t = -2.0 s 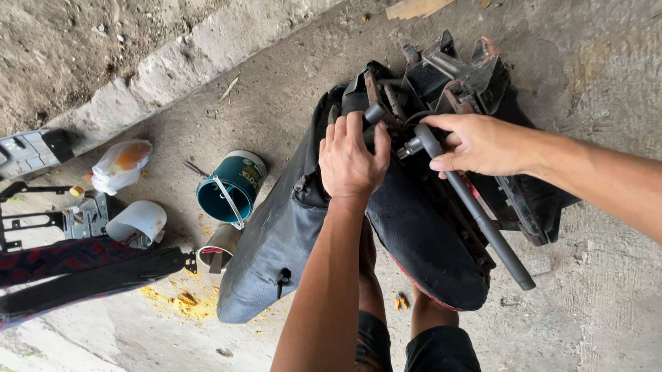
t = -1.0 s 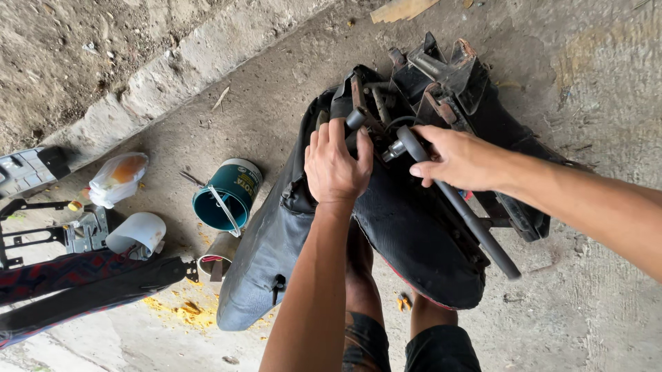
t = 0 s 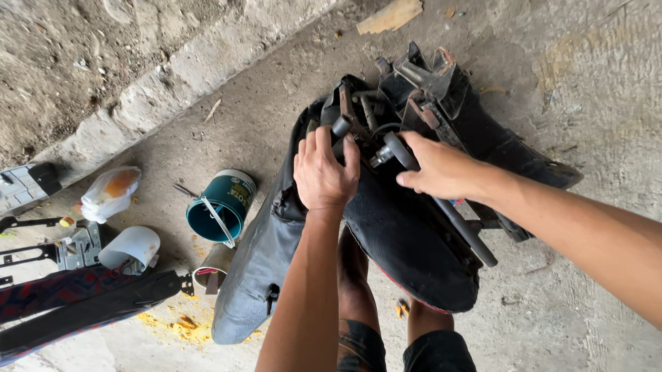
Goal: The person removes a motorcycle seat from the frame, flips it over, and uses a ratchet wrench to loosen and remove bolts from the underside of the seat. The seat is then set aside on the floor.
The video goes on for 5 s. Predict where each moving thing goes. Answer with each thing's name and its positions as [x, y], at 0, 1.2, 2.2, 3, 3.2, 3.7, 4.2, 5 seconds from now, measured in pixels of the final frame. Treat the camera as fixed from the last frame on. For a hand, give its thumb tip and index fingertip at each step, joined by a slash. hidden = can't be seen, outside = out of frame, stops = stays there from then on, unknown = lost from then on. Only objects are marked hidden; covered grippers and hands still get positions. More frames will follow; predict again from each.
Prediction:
long gray ratchet wrench with chrome socket: [440, 198] [433, 189] [429, 198] [429, 204] [421, 194] [429, 184] [436, 200] [429, 193]
right hand: [401, 181]/[400, 142] [412, 193]/[419, 163] [418, 199]/[419, 167] [421, 188]/[416, 147] [415, 185]/[412, 160] [411, 185]/[422, 138] [423, 192]/[418, 147] [419, 199]/[421, 148]

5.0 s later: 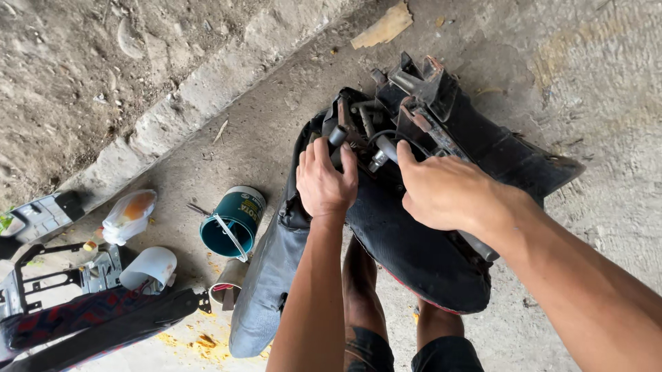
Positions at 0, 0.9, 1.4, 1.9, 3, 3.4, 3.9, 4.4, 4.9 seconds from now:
long gray ratchet wrench with chrome socket: [430, 194] [434, 198] [434, 190] [443, 194] [445, 194] [443, 199] [440, 196] [424, 190] [435, 205]
right hand: [421, 201]/[420, 152] [420, 203]/[429, 157] [416, 202]/[419, 157] [434, 207]/[446, 200] [436, 219]/[423, 197] [415, 187]/[414, 185] [413, 197]/[417, 193] [402, 172]/[406, 187] [411, 195]/[423, 196]

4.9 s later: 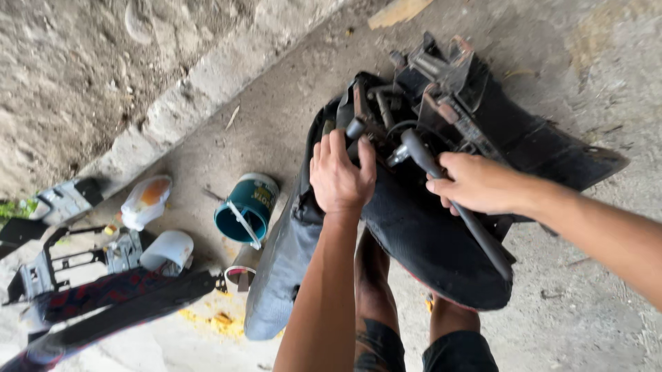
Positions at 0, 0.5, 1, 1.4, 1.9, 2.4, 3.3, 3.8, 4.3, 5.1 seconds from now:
long gray ratchet wrench with chrome socket: [455, 200] [455, 192] [486, 201] [506, 289] [510, 294] [547, 299] [529, 277] [498, 306] [507, 302] [491, 289]
black socket wrench: [351, 138] [349, 140] [349, 138] [345, 137] [318, 125] [284, 164] [260, 321] [257, 288] [266, 281] [250, 301]
black and red vehicle seat with metal base: [398, 204] [398, 204] [398, 204] [398, 203] [386, 206] [373, 207] [388, 181] [390, 185] stops
left hand: [363, 140]/[346, 137] [362, 139]/[345, 135] [362, 139]/[344, 135] [357, 137]/[340, 133] [326, 128]/[313, 132] [289, 165]/[279, 161] [264, 312]/[251, 302] [265, 285]/[255, 272] [272, 281]/[260, 268] [256, 299]/[246, 284]
right hand: [430, 189]/[441, 190] [427, 178]/[433, 190] [456, 179]/[466, 196] [482, 276]/[493, 299] [498, 302]/[503, 316] [535, 304]/[545, 316] [515, 282]/[524, 275] [473, 286]/[494, 257] [480, 280]/[514, 250] [465, 284]/[510, 258]

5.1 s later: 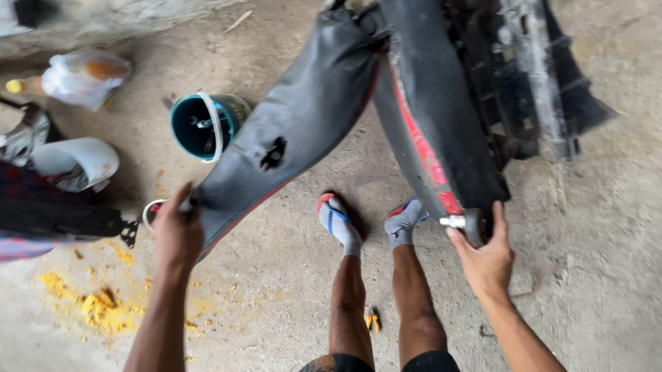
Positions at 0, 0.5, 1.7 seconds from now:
long gray ratchet wrench with chrome socket: [478, 238] [479, 240] [492, 243]
black socket wrench: [186, 206] [144, 289] [145, 253]
left hand: [195, 205]/[189, 183] [158, 265]/[160, 257] [146, 232]/[165, 228]
right hand: [452, 230]/[503, 203] [455, 233]/[499, 204] [468, 236]/[509, 207]

